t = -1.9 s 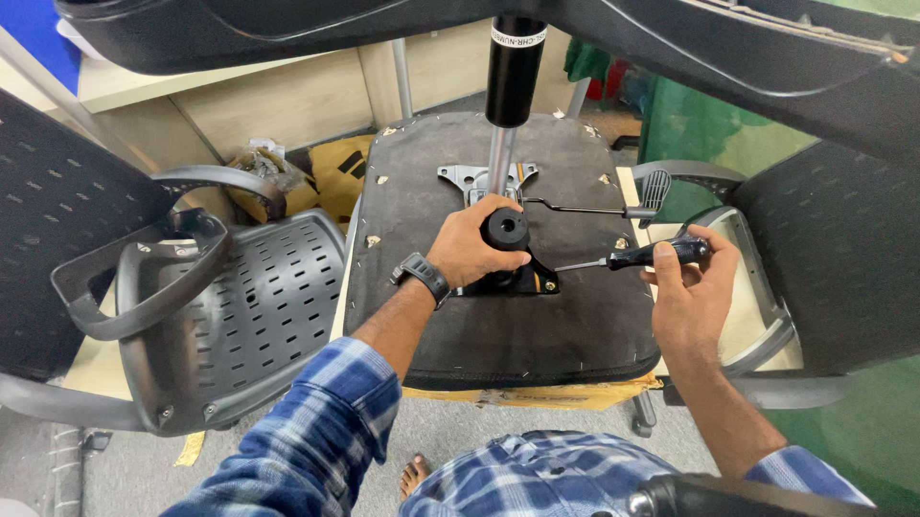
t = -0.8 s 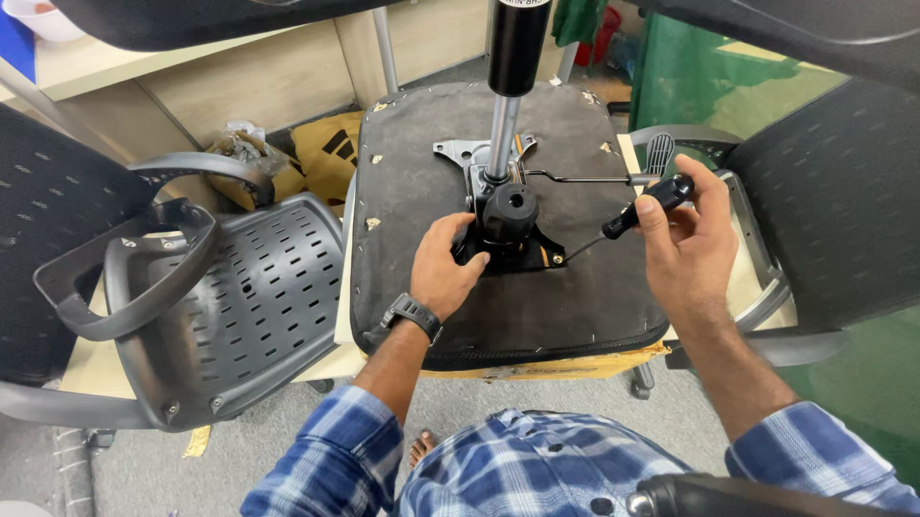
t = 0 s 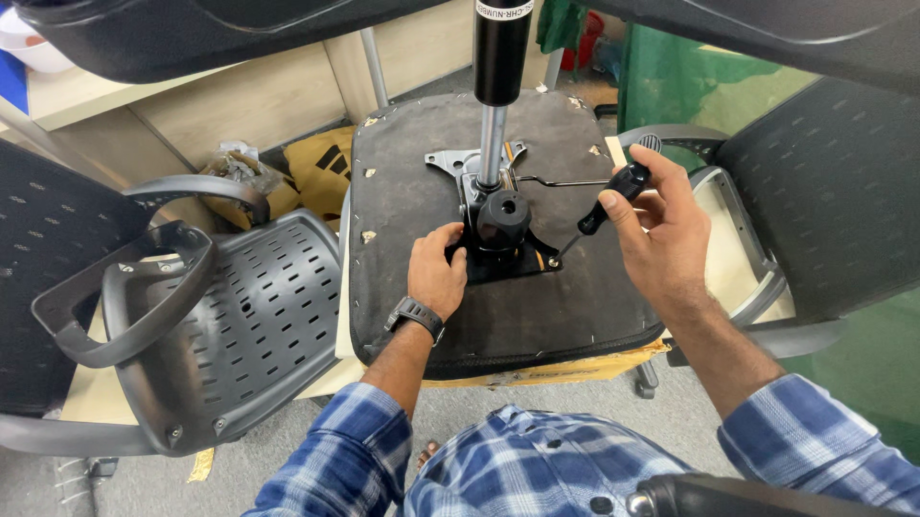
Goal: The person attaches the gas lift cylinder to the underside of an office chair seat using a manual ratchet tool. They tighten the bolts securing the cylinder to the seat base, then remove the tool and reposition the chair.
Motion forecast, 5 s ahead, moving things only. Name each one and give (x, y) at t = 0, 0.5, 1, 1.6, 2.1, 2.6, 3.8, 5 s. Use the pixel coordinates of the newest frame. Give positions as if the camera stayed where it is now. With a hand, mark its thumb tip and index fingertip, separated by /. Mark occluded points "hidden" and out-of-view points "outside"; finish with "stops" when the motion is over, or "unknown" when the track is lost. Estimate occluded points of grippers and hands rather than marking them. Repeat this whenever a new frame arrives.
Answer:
black-handled screwdriver: (601, 211) (582, 211) (578, 209) (580, 210) (583, 206) (585, 202) (588, 207) (588, 214)
right hand: (605, 197)/(635, 153) (575, 194)/(596, 155) (578, 191)/(587, 149) (574, 187)/(588, 156) (591, 183)/(594, 147) (587, 179)/(597, 147) (593, 185)/(602, 148) (581, 190)/(599, 164)

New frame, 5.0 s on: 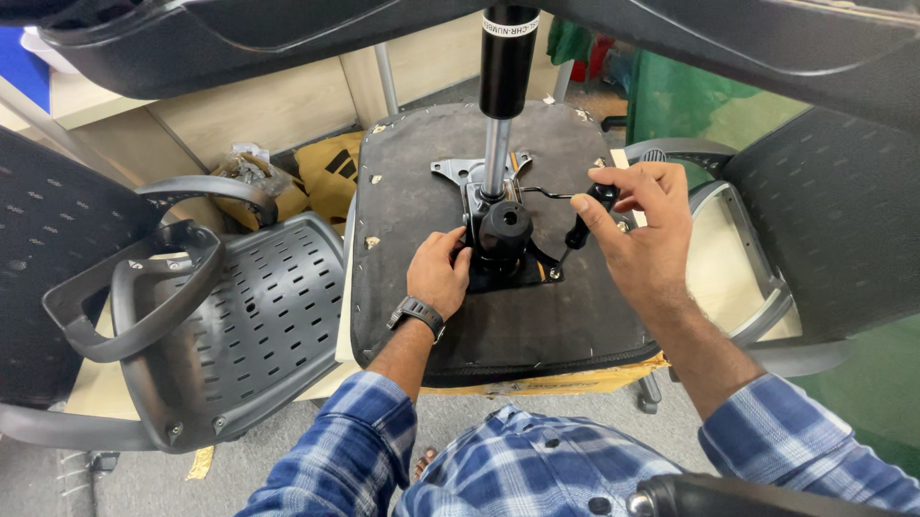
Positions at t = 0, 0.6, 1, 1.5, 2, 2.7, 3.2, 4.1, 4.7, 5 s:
right hand: (577, 202)/(595, 177) (600, 198)/(602, 170) (590, 197)/(606, 171) (587, 197)/(603, 178) (593, 194)/(607, 174) (594, 193)/(601, 168) (587, 194)/(599, 172) (596, 193)/(607, 162) (589, 193)/(600, 163) (587, 195)/(595, 167)

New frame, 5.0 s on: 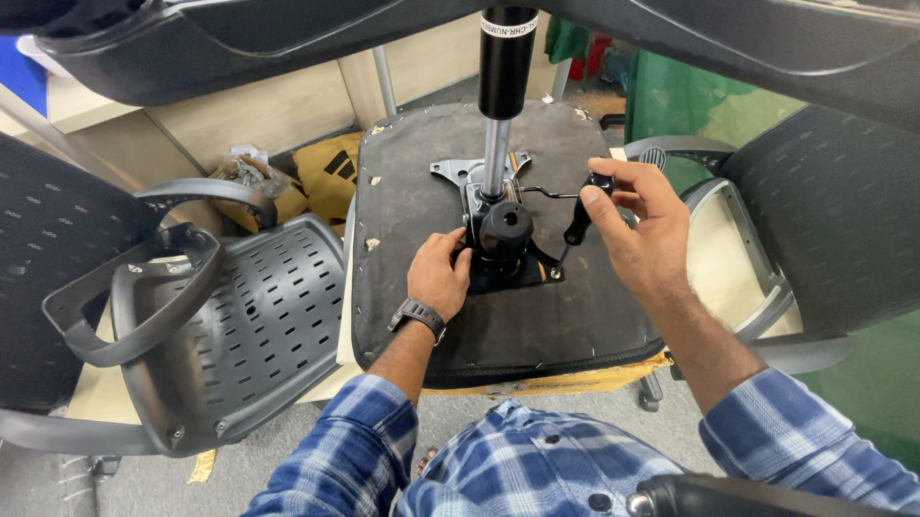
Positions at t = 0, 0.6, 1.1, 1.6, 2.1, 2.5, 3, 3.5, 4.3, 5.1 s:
black-handled screwdriver: (582, 217) (587, 216) (587, 216) (585, 223) (576, 226) (576, 221) (582, 224) (588, 235) (600, 227) (583, 214)
right hand: (586, 194)/(594, 166) (598, 190)/(597, 162) (592, 191)/(599, 158) (582, 199)/(596, 167) (578, 195)/(592, 168) (589, 196)/(597, 163) (622, 177)/(608, 169) (591, 190)/(602, 181) (622, 167)/(602, 189) (594, 172)/(594, 152)

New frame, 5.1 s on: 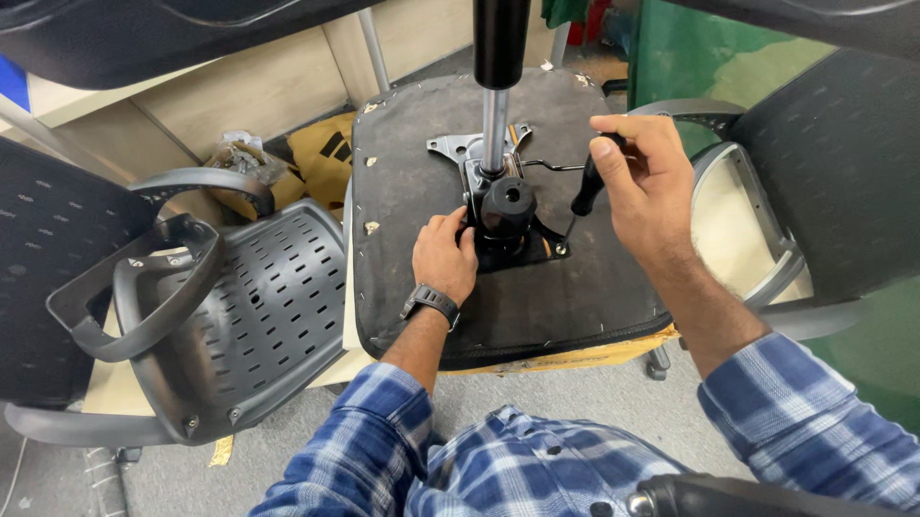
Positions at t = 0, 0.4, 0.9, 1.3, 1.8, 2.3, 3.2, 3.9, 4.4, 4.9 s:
left hand: (470, 230)/(465, 210) (470, 234)/(463, 212) (464, 235)/(462, 212) (437, 221)/(457, 221) (445, 222)/(450, 230) (457, 222)/(453, 226) stops
right hand: (598, 145)/(598, 124) (596, 157)/(599, 133) (597, 162)/(597, 129) (584, 160)/(597, 133) (611, 163)/(607, 130) (607, 164)/(614, 127) (608, 159)/(607, 128) (596, 162)/(605, 135) (596, 157)/(604, 134) (615, 156)/(610, 123)

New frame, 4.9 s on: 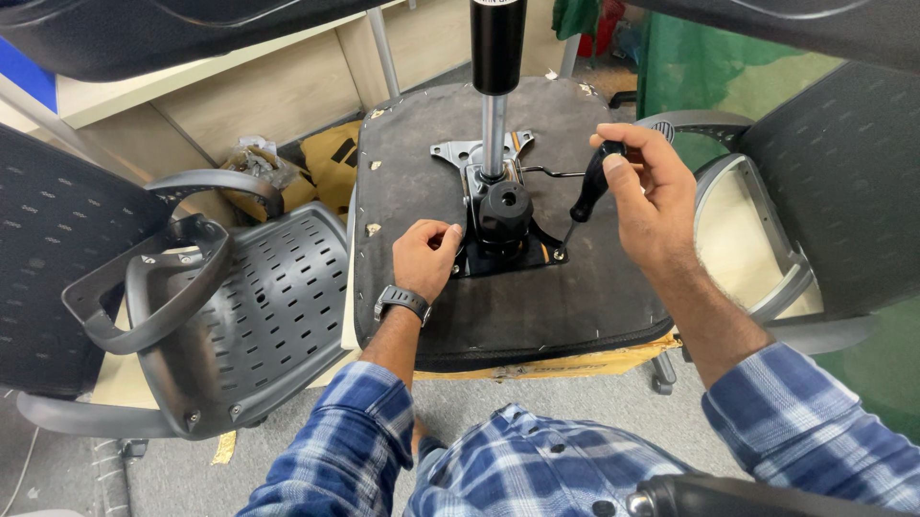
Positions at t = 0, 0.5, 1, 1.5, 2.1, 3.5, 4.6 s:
black-handled screwdriver: (588, 195) (589, 197) (589, 198) (589, 198) (593, 196) (585, 199) (481, 216)
left hand: (456, 226)/(452, 234) (457, 227)/(452, 234) (456, 227)/(452, 234) (457, 227)/(453, 234) (456, 227)/(452, 234) (459, 229)/(455, 234) (445, 270)/(449, 255)
right hand: (609, 162)/(604, 129) (597, 160)/(600, 136) (587, 165)/(596, 144) (600, 163)/(600, 139) (619, 161)/(604, 134) (583, 180)/(594, 139) (487, 202)/(500, 157)

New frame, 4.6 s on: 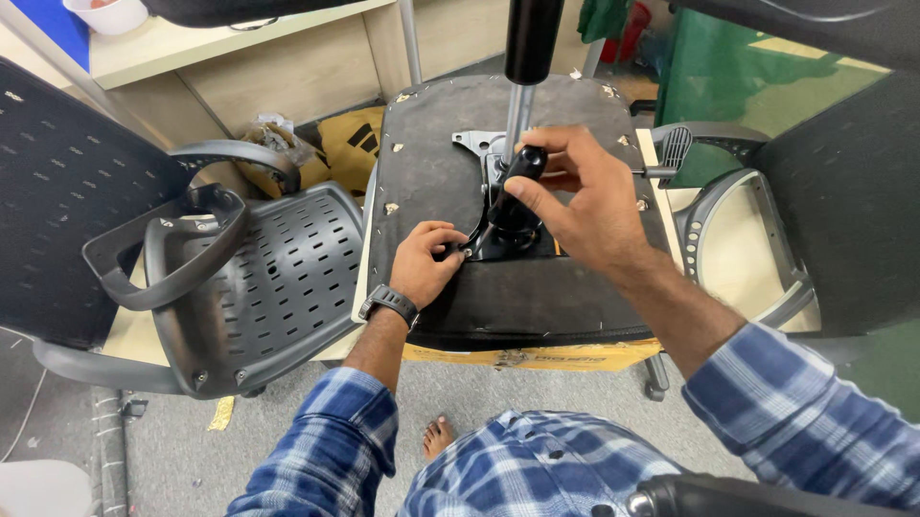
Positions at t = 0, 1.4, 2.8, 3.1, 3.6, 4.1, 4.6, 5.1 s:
black-handled screwdriver: (506, 200) (458, 184) (464, 205) (451, 199) (461, 206) (460, 204) (462, 204) (454, 204)
right hand: (513, 186)/(530, 142) (434, 194)/(466, 153) (456, 185)/(476, 158) (453, 194)/(456, 150) (457, 191)/(476, 162) (458, 194)/(474, 158) (451, 194)/(481, 164) (458, 192)/(472, 162)

